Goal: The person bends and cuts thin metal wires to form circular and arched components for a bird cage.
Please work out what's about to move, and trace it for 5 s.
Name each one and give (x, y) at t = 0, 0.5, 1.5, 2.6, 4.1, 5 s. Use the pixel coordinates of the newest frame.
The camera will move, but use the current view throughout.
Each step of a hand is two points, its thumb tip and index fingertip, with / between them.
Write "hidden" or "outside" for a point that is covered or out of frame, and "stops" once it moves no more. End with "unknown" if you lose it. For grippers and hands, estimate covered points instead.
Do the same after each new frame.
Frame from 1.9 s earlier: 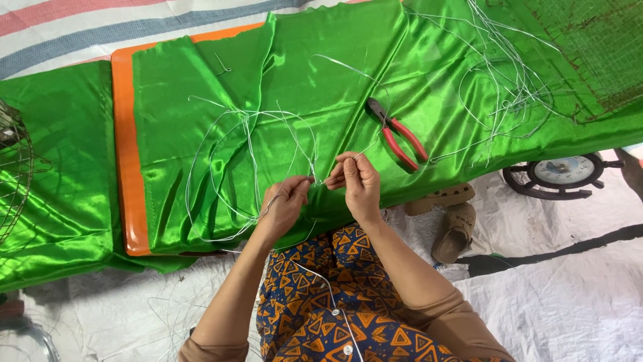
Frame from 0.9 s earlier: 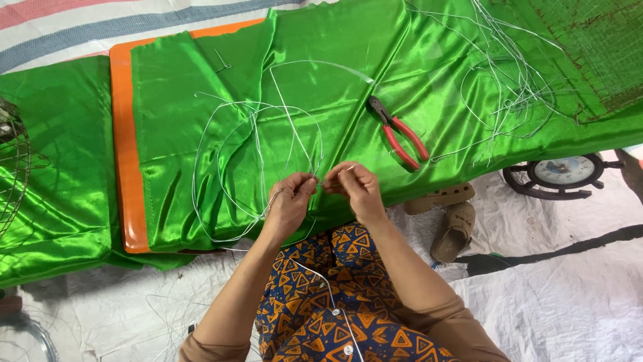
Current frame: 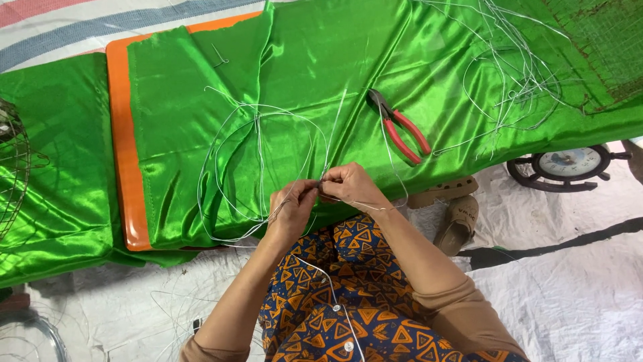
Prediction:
wire hoop cage frame: (263, 169) (250, 166) (242, 158) (234, 156) (245, 153) (240, 151)
left hand: (314, 190)/(318, 184) (300, 179)/(304, 174) (317, 186)/(321, 189) (318, 182)/(328, 183) (323, 197)/(329, 194) (314, 196)/(317, 210)
right hand: (317, 189)/(317, 194) (321, 197)/(308, 180) (327, 178)/(323, 171) (387, 159)/(380, 151) (339, 180)/(337, 175) (320, 194)/(319, 194)

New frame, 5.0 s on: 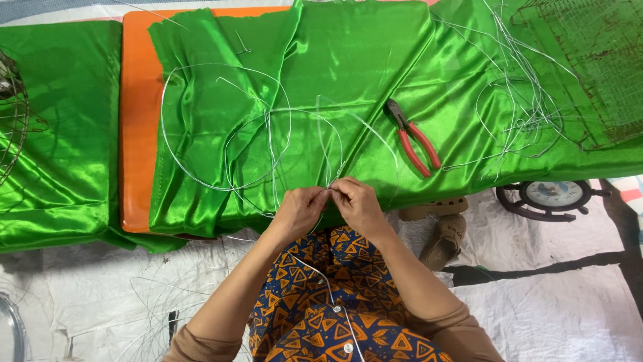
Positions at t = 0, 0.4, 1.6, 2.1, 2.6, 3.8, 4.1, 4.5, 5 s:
red-handled cutting pliers: (410, 136) (410, 136) (410, 136) (410, 136) (410, 136) (403, 188) (351, 245) (352, 248) (351, 241)
wire hoop cage frame: (255, 139) (254, 139) (254, 159) (258, 170) (255, 181) (241, 177) (236, 175) (229, 179) (229, 177)
left hand: (324, 193)/(324, 207) (324, 195)/(319, 202) (282, 251)/(276, 237) (289, 261)/(293, 267) (289, 280)/(307, 268) (268, 259)/(284, 248) (284, 253)/(296, 247) (287, 252)/(300, 253) (288, 248)/(300, 244)
right hand: (329, 192)/(328, 192) (369, 172)/(375, 171) (322, 253)/(322, 233) (345, 271)/(344, 267) (332, 266)/(329, 265) (391, 237)/(377, 208) (353, 284)/(336, 242) (357, 286)/(335, 243) (363, 272)/(344, 238)

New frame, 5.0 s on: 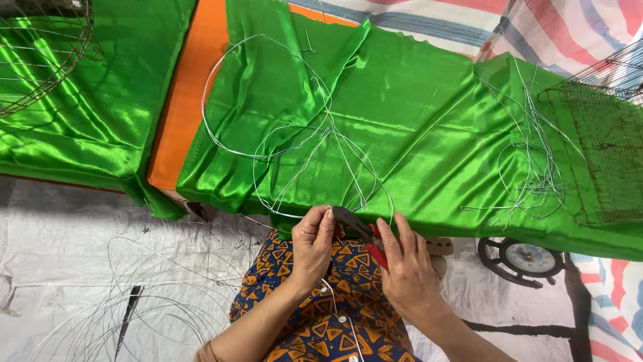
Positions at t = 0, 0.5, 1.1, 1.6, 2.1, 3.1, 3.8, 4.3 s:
red-handled cutting pliers: (366, 235) (365, 233) (368, 229) (374, 241) (379, 225) (385, 233) (380, 229) (379, 235)
wire hoop cage frame: (297, 136) (299, 135) (301, 134) (299, 136) (302, 137) (308, 138) (303, 133) (313, 148)
left hand: (333, 215)/(343, 215) (339, 215)/(346, 215) (333, 211)/(344, 204) (337, 213)/(347, 205) (343, 215)/(351, 207) (342, 221)/(351, 230) (334, 217)/(340, 211) (335, 231)/(341, 247)
right hand: (385, 259)/(383, 221) (392, 263)/(382, 218) (385, 261)/(382, 217) (378, 262)/(373, 241) (404, 261)/(394, 224) (394, 251)/(383, 235) (396, 244)/(387, 218) (390, 247)/(372, 231)

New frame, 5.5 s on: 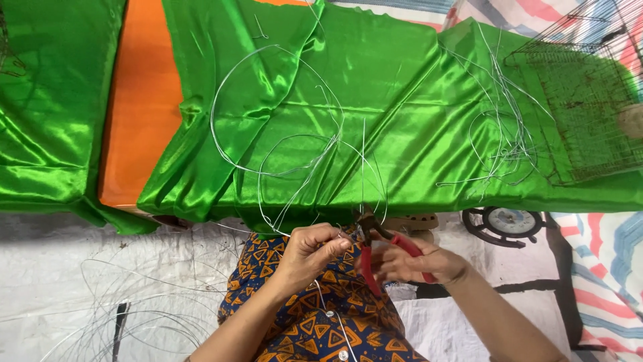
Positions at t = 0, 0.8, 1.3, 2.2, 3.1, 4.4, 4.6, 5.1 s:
red-handled cutting pliers: (383, 245) (417, 291) (427, 274) (413, 259) (403, 239) (396, 243) (397, 243) (399, 251)
wire hoop cage frame: (298, 147) (295, 149) (299, 146) (304, 145) (304, 154) (311, 159) (316, 162) (315, 169)
left hand: (350, 243)/(351, 248) (379, 251)/(377, 251) (390, 253)/(382, 254) (387, 240)/(380, 250) (380, 222)/(379, 221) (360, 229)/(362, 216) (357, 232)/(362, 223) (357, 233)/(353, 233)
right hand: (399, 262)/(366, 241) (430, 314)/(404, 319) (437, 306)/(420, 275) (419, 280)/(427, 252) (404, 262)/(415, 235) (402, 272)/(398, 246) (413, 271)/(412, 239) (417, 281)/(399, 257)

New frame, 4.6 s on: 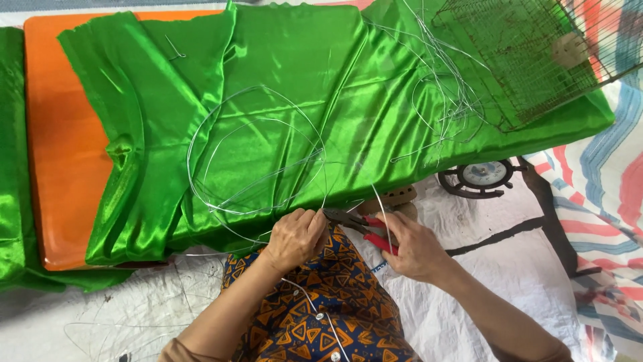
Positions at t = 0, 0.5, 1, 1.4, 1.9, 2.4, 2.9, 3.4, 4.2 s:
red-handled cutting pliers: (364, 226) (368, 234) (365, 238) (365, 242) (359, 236) (363, 232) (362, 232) (366, 230) (384, 225)
wire hoop cage frame: (261, 167) (263, 174) (267, 161) (279, 163) (283, 173) (282, 172) (282, 172) (285, 172) (300, 180)
left hand: (321, 226)/(323, 215) (320, 227)/(317, 228) (319, 228)/(306, 232) (317, 233)/(302, 236) (323, 214)/(316, 224) (322, 213)/(319, 220) (321, 209)/(315, 227) (324, 211)/(326, 214) (338, 215)/(340, 207)
right hand: (385, 249)/(376, 218) (391, 258)/(370, 239) (393, 260)/(371, 241) (388, 266)/(382, 268) (369, 265)/(356, 231) (375, 263)/(359, 232) (374, 263)/(355, 229) (377, 251)/(370, 228) (405, 259)/(395, 225)

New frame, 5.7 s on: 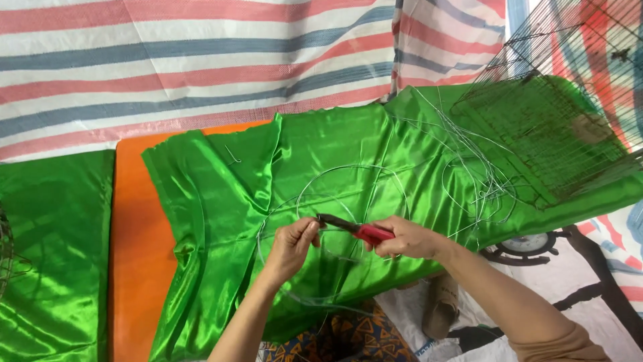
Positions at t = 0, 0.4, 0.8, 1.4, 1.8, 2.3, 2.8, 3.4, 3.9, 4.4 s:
red-handled cutting pliers: (358, 229) (351, 220) (341, 215) (348, 227) (349, 226) (351, 226) (352, 227) (360, 232) (402, 222) (421, 181)
wire hoop cage frame: (340, 233) (340, 231) (346, 242) (348, 230) (347, 231) (348, 230) (343, 231) (341, 230) (338, 224) (338, 215)
left hand: (315, 225)/(321, 235) (309, 214)/(317, 224) (301, 210)/(311, 213) (304, 214)/(315, 211) (304, 215)/(314, 212) (303, 214)/(312, 211) (309, 218)/(320, 217) (314, 232)/(324, 232) (272, 208)/(283, 204) (281, 212)/(289, 209)
right hand: (379, 256)/(370, 254) (371, 231)/(356, 206) (365, 237)/(346, 212) (373, 261)/(353, 221) (371, 261)/(352, 226) (370, 262)/(353, 226) (369, 256)/(359, 250) (376, 248)/(355, 241) (415, 254)/(394, 230) (418, 200)/(432, 184)

